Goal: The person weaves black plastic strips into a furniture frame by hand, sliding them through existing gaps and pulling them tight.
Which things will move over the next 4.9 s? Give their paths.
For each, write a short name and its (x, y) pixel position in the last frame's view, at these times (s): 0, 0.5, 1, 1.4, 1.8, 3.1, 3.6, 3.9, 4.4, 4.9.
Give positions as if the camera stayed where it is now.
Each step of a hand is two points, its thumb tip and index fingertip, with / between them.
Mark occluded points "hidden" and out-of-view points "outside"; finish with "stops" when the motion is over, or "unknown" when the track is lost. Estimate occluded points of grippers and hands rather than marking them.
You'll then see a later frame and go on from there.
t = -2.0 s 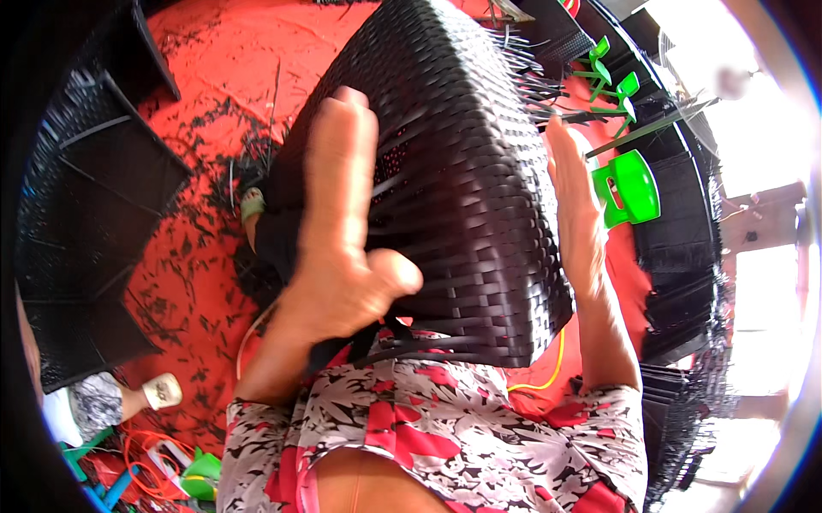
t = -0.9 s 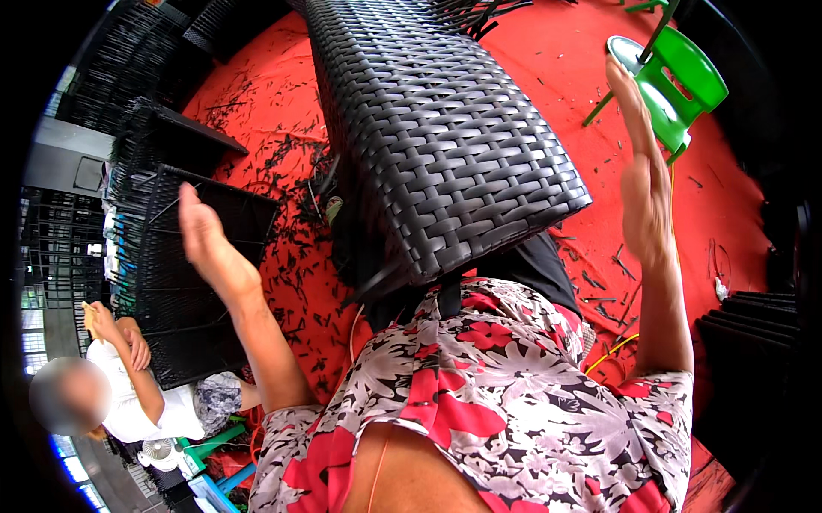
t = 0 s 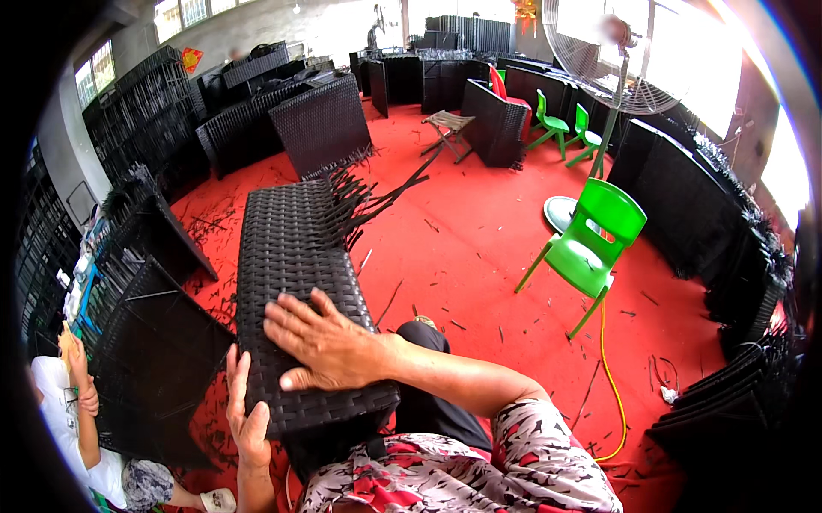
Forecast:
black woven furniture frame: (306, 289) (269, 310) (250, 301) (268, 276) (266, 286) (253, 346) (253, 352) stops
left hand: (260, 403)/(245, 352) (241, 422)/(212, 378) (225, 355)/(202, 336) (190, 238)/(182, 229) (171, 304)/(156, 285) (189, 449)/(183, 426) (183, 444)/(178, 423) (183, 446)/(179, 424) (182, 444)/(179, 422) (175, 439)/(174, 417)
right hand: (289, 390)/(275, 324) (326, 403)/(318, 320) (286, 316)/(286, 274) (397, 287)/(398, 276) (402, 302)/(404, 292) (291, 342)/(289, 311) (280, 369)/(282, 355) (277, 370)/(282, 356) (287, 381)/(286, 368) (290, 416)/(276, 386)

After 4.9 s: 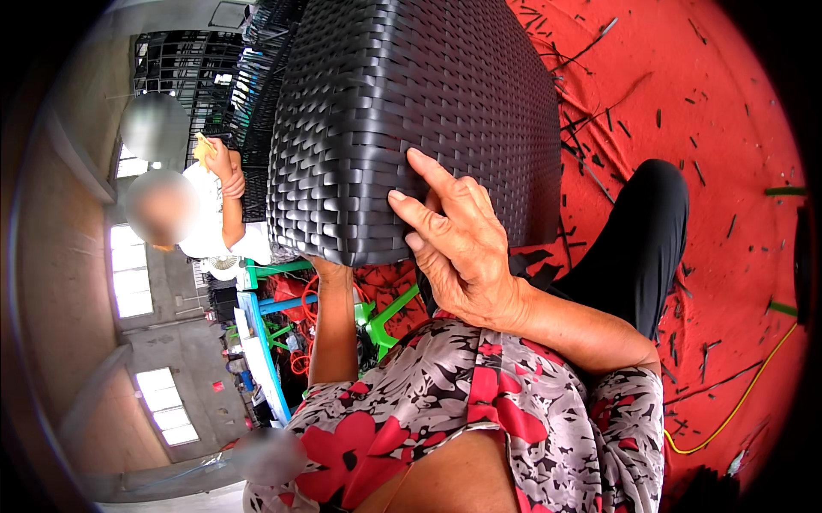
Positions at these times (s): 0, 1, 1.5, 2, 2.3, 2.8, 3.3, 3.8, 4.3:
black woven furniture frame: (405, 122) (388, 109) (386, 126) (379, 135) (419, 123) (603, 99) (548, 129) (436, 117) (396, 125)
black plastic strip: hidden hidden hidden hidden hidden hidden hidden (586, 185) (512, 182)
left hand: (303, 218)/(311, 189) (332, 209)/(322, 189) (367, 208)/(350, 194) (374, 238)/(324, 192) (420, 281)/(328, 209) (547, 386)/(579, 382) (436, 292)/(419, 224) (468, 340)/(465, 233) (466, 318)/(456, 201)
right hand: (414, 241)/(396, 200) (431, 183)/(426, 150) (459, 176)/(480, 162) (518, 167)/(537, 159) (643, 166)/(650, 163) unknown

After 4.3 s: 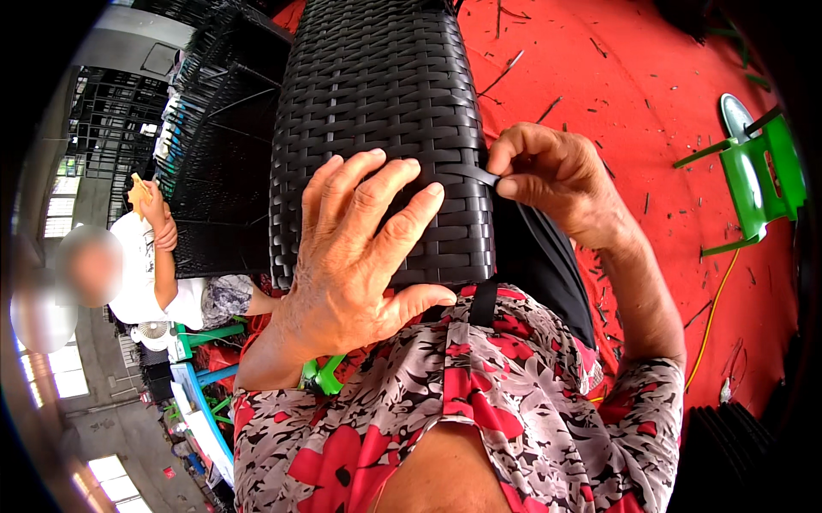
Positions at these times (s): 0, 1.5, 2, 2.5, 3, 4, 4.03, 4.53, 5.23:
black woven furniture frame: (379, 128) (401, 137) (396, 147) (394, 133) (293, 141) (340, 138) (334, 138) (265, 168) (265, 168)
black plastic strip: (473, 173) (439, 156) (446, 137) (493, 155) (507, 189) (460, 192) (451, 201) (440, 175) (492, 159)
left hand: (453, 300)/(435, 188) (358, 294)/(312, 160) (330, 294)/(288, 163) (322, 294)/(295, 163) (305, 260)/(284, 164) (314, 262)/(284, 178) (315, 264)/(284, 179) (420, 267)/(405, 246) (569, 266)/(563, 254)
right hand: (499, 187)/(494, 175) (482, 171)/(474, 186) (479, 151)/(459, 176) (572, 184)/(523, 197) (638, 180)/(548, 144) (519, 239)/(499, 261) (503, 255)/(489, 271) (459, 310)/(461, 295) (609, 226)/(589, 212)

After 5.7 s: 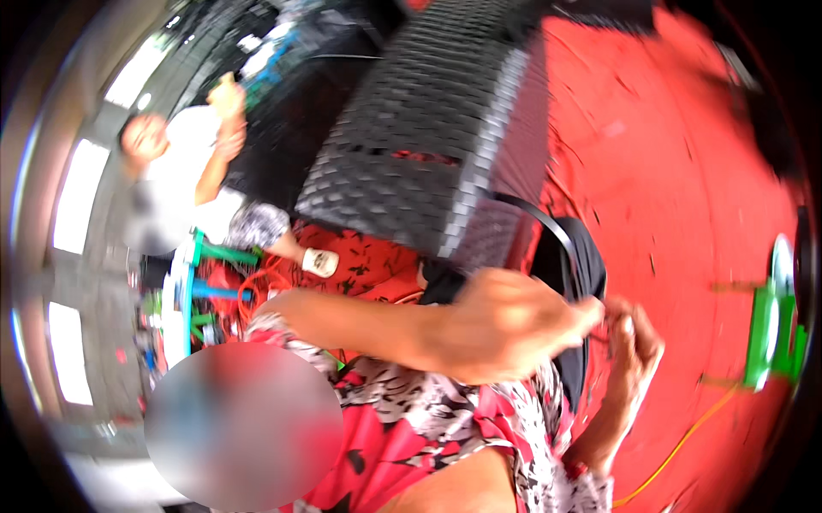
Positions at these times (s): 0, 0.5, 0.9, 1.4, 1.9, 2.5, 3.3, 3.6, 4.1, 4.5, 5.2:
black woven furniture frame: (437, 128) (514, 124) (506, 131) (501, 132) (496, 139) (497, 139) (493, 136) (493, 135) (495, 132) (510, 129) (509, 130)
black plastic strip: (559, 237) (540, 177) (497, 178) (482, 180) (483, 184) (477, 178) (474, 180) (473, 175) (483, 177) (489, 171) (479, 167)
left hand: (553, 334)/(592, 309) (467, 137)/(454, 119) (456, 159)/(449, 132) (437, 150)/(438, 127) (413, 141)/(417, 122) (430, 151)/(432, 134) (432, 153)/(434, 135) (437, 154)/(439, 136) (436, 148)/(448, 138) (467, 164)/(465, 148) (478, 168)/(457, 145)
right hand: (622, 314)/(610, 308) (551, 176)/(554, 151) (508, 189)/(508, 174) (494, 185)/(493, 192) (494, 192)/(496, 191) (487, 182)/(484, 182) (480, 182)/(493, 180) (477, 173)/(492, 175) (497, 186)/(504, 177) (499, 178)/(506, 143) (482, 175)/(493, 172)

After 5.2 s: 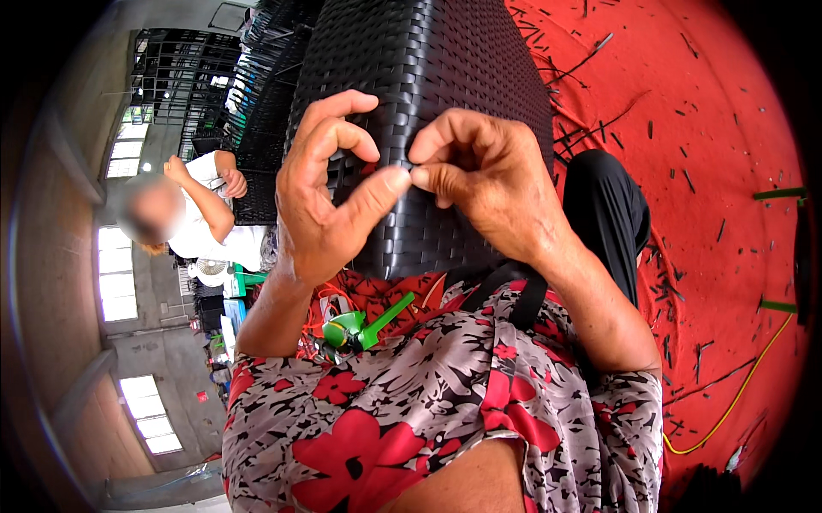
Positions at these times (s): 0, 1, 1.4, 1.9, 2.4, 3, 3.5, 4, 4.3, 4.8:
black woven furniture frame: (414, 115) (417, 119) (418, 117) (415, 115) (402, 111) (375, 127) (386, 129) (396, 132) stops
black plastic strip: (407, 167) (430, 166) (435, 169) (424, 166) (377, 139) (467, 92) (449, 146) (439, 168) (477, 155) (460, 153)
left hand: (402, 172)/(370, 158) (374, 149)/(394, 132) (392, 171)/(388, 142) (363, 158)/(376, 144) (349, 134)/(339, 142) (377, 152)/(383, 145) (408, 176)/(415, 157) (427, 179)/(425, 167) (438, 183)/(430, 170) (432, 168)/(440, 149)
right hand: (415, 173)/(426, 165) (438, 172)/(445, 168) (444, 180)/(449, 173) (442, 171)/(440, 163) (446, 142)/(449, 113) (491, 111)/(492, 87) (490, 132)/(480, 122) (454, 157)/(464, 142) (517, 135)/(516, 114) (488, 133)/(516, 122)

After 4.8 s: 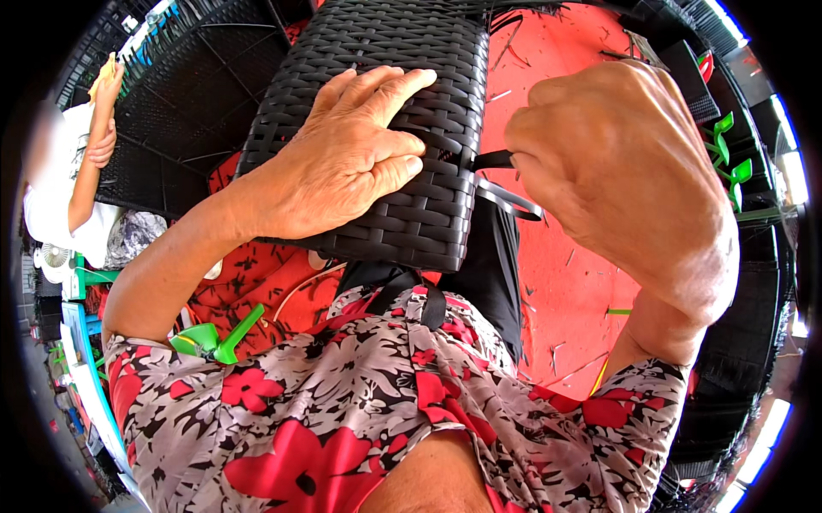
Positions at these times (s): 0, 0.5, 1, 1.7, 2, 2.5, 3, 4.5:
black woven furniture frame: (385, 118) (389, 115) (390, 113) (414, 123) (403, 123) (394, 119) (404, 95) (392, 114)
black plastic strip: (495, 159) (482, 155) (495, 188) (432, 80) (421, 143) (382, 138) (391, 134) (369, 146)
left hand: (412, 164)/(403, 149) (418, 166)/(401, 155) (422, 145)/(394, 143) (401, 91)/(393, 86) (365, 148)/(360, 140) (371, 150)/(364, 139) (377, 143)/(385, 134) (322, 157)/(325, 135)
right hand: (533, 154)/(554, 155) (533, 150)/(530, 142) (481, 163)/(482, 150) (467, 112)/(455, 98) (465, 137)/(460, 134) (410, 156)/(410, 150) (416, 136)/(417, 133) (415, 142)/(408, 143)

